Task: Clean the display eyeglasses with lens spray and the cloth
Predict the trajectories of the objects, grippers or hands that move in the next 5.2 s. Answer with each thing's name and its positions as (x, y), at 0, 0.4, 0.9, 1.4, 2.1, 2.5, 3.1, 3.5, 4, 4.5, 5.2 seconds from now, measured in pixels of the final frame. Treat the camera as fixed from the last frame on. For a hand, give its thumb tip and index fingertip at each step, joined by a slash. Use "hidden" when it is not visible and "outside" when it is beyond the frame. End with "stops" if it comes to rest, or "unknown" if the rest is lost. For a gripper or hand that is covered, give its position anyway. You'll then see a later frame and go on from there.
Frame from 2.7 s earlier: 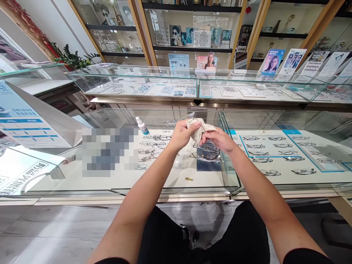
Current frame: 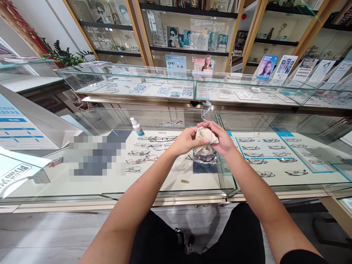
beige cleaning cloth: (204, 137) (204, 136) (202, 141) (203, 142) (200, 146) (203, 140) (202, 139) (204, 142) (207, 137) (204, 140) (168, 120)
thin silver-framed eyeglasses: (207, 120) (207, 120) (206, 122) (206, 122) (204, 124) (206, 123) (208, 122) (208, 122) (208, 121) (208, 121) (217, 116)
left hand: (211, 143)/(207, 138) (212, 142)/(208, 137) (212, 134)/(204, 140) (207, 131)/(204, 142) (209, 136)/(206, 138) (212, 139)/(206, 138) (210, 130)/(206, 131) (207, 128)/(203, 139) (216, 140)/(208, 137) (205, 126)/(202, 139) (178, 109)/(174, 121)
right hand: (209, 123)/(205, 126) (208, 124)/(205, 127) (206, 126)/(201, 130) (207, 125)/(203, 128) (204, 131)/(196, 132) (205, 128)/(201, 132) (205, 126)/(198, 128) (206, 126)/(199, 126) (209, 123)/(201, 126) (206, 125)/(197, 125) (219, 116)/(212, 119)

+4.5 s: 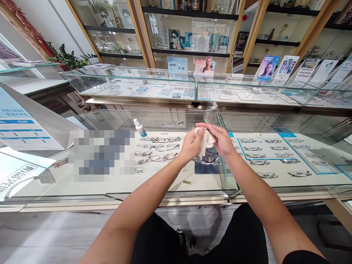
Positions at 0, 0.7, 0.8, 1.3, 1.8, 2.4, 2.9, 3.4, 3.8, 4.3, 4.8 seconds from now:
beige cleaning cloth: (206, 141) (171, 121) (172, 122) (187, 131) (190, 134) (180, 129) (176, 130) (165, 112) (157, 94) (160, 92) (166, 90)
thin silver-framed eyeglasses: (210, 122) (218, 117) (216, 117) (201, 126) (202, 127) (203, 120) (198, 119) (200, 89) (201, 64) (197, 67) (200, 69)
left hand: (207, 127)/(204, 140) (180, 110)/(176, 122) (187, 114)/(177, 128) (206, 135)/(197, 111) (207, 139)/(201, 115) (198, 126)/(184, 109) (195, 124)/(177, 108) (194, 103)/(160, 72) (191, 84)/(139, 36) (189, 84)/(150, 39) (192, 82)/(170, 58)
right hand: (208, 126)/(199, 126) (221, 117)/(214, 120) (219, 119)/(212, 125) (211, 130)/(210, 141) (211, 131)/(212, 143) (238, 115)/(226, 115) (210, 129)/(218, 114) (218, 106)/(231, 81) (218, 90)/(245, 41) (218, 88)/(235, 54) (220, 88)/(235, 56)

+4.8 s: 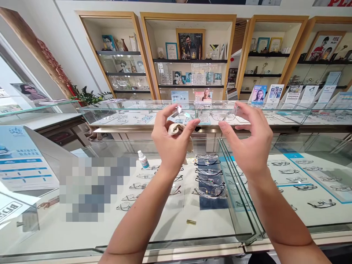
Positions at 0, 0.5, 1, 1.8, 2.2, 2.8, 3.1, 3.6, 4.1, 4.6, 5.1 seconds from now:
right hand: (223, 125)/(233, 101) (221, 124)/(230, 106) (220, 124)/(226, 110) (218, 125)/(223, 112) (219, 125)/(225, 111) (220, 123)/(228, 106) (222, 123)/(229, 102) (235, 117)/(232, 103) (235, 115)/(230, 106) (236, 113)/(228, 109) (235, 113)/(227, 111)

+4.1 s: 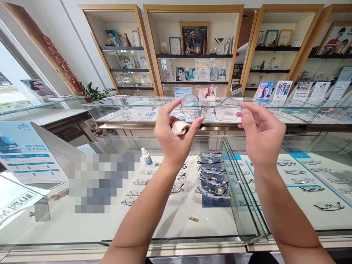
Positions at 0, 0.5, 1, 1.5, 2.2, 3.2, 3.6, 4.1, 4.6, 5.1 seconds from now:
beige cleaning cloth: (180, 128) (180, 127) (180, 126) (182, 128) (191, 131) (189, 138) (194, 150) (178, 137) hidden hidden
thin silver-framed eyeglasses: (210, 109) (211, 110) (212, 111) (212, 111) (211, 120) (217, 117) (207, 120) (195, 131) (177, 149) hidden
left hand: (202, 119)/(181, 100) (203, 120)/(183, 100) (204, 120)/(182, 97) (204, 120)/(186, 99) (216, 132)/(202, 109) (216, 126)/(205, 124) (218, 127)/(210, 133) (192, 135)/(190, 133) (177, 155)/(177, 152) (175, 161)/(176, 158)
right hand: (243, 113)/(238, 103) (245, 111)/(236, 106) (244, 110)/(235, 108) (243, 111)/(234, 108) (226, 123)/(224, 124) (223, 122)/(223, 126) (210, 131)/(205, 130) (222, 125)/(223, 135) (231, 120)/(232, 134) (229, 121)/(231, 137)

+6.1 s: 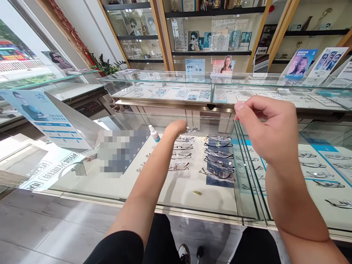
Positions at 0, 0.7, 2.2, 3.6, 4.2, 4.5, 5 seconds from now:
beige cleaning cloth: hidden (179, 129) (192, 166) (190, 162) (187, 153) (191, 165) (198, 161)
dark-rimmed eyeglasses: (190, 130) (197, 110) (206, 138) (204, 136) (202, 124) (207, 132) (229, 123)
left hand: (184, 134)/(185, 132) (190, 118)/(194, 116) (207, 138)/(204, 140) (204, 135)/(202, 137) (196, 128)/(194, 131) (202, 133)/(200, 135) (204, 145)/(206, 134)
right hand: (236, 105)/(239, 125) (216, 120)/(228, 136) (206, 140)/(211, 145) (212, 134)/(216, 126) (220, 138)/(220, 136) (204, 141)/(205, 134) (218, 131)/(215, 125)

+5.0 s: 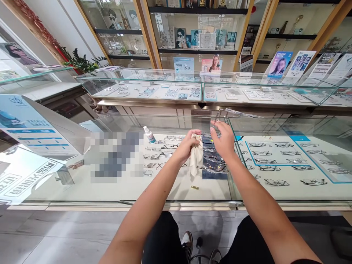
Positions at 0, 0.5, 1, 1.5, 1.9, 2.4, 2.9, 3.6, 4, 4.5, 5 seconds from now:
beige cleaning cloth: (196, 156) (211, 165) (211, 165) (211, 165) (211, 165) (211, 165) (211, 165) (211, 165) (211, 165) (211, 165) (215, 165)
dark-rimmed eyeglasses: (221, 121) (225, 119) (223, 119) (209, 125) (200, 132) (194, 134) (206, 128) (207, 127) (210, 126) (211, 124) (220, 119)
small white lens spray bottle: (150, 135) (150, 135) (149, 136) (176, 129) (183, 133) (184, 133) (189, 137) (182, 131) (138, 131) (142, 134) (142, 134)
left hand: (199, 142)/(200, 132) (183, 133)/(177, 123) (157, 139)/(149, 134) (173, 124)/(178, 126) (180, 123)/(187, 133) (188, 128)/(189, 135) (194, 132)/(194, 138) (187, 128)/(185, 132) (146, 133)/(140, 130) (146, 131)/(128, 125) (217, 154)/(212, 150)
right hand: (212, 129)/(209, 124) (219, 125)/(215, 124) (220, 126)/(215, 127) (209, 130)/(204, 132) (200, 136)/(196, 140) (197, 138)/(193, 144) (209, 127)/(204, 133) (210, 127)/(205, 132) (214, 124)/(209, 129) (215, 123)/(210, 128) (224, 118)/(218, 123)

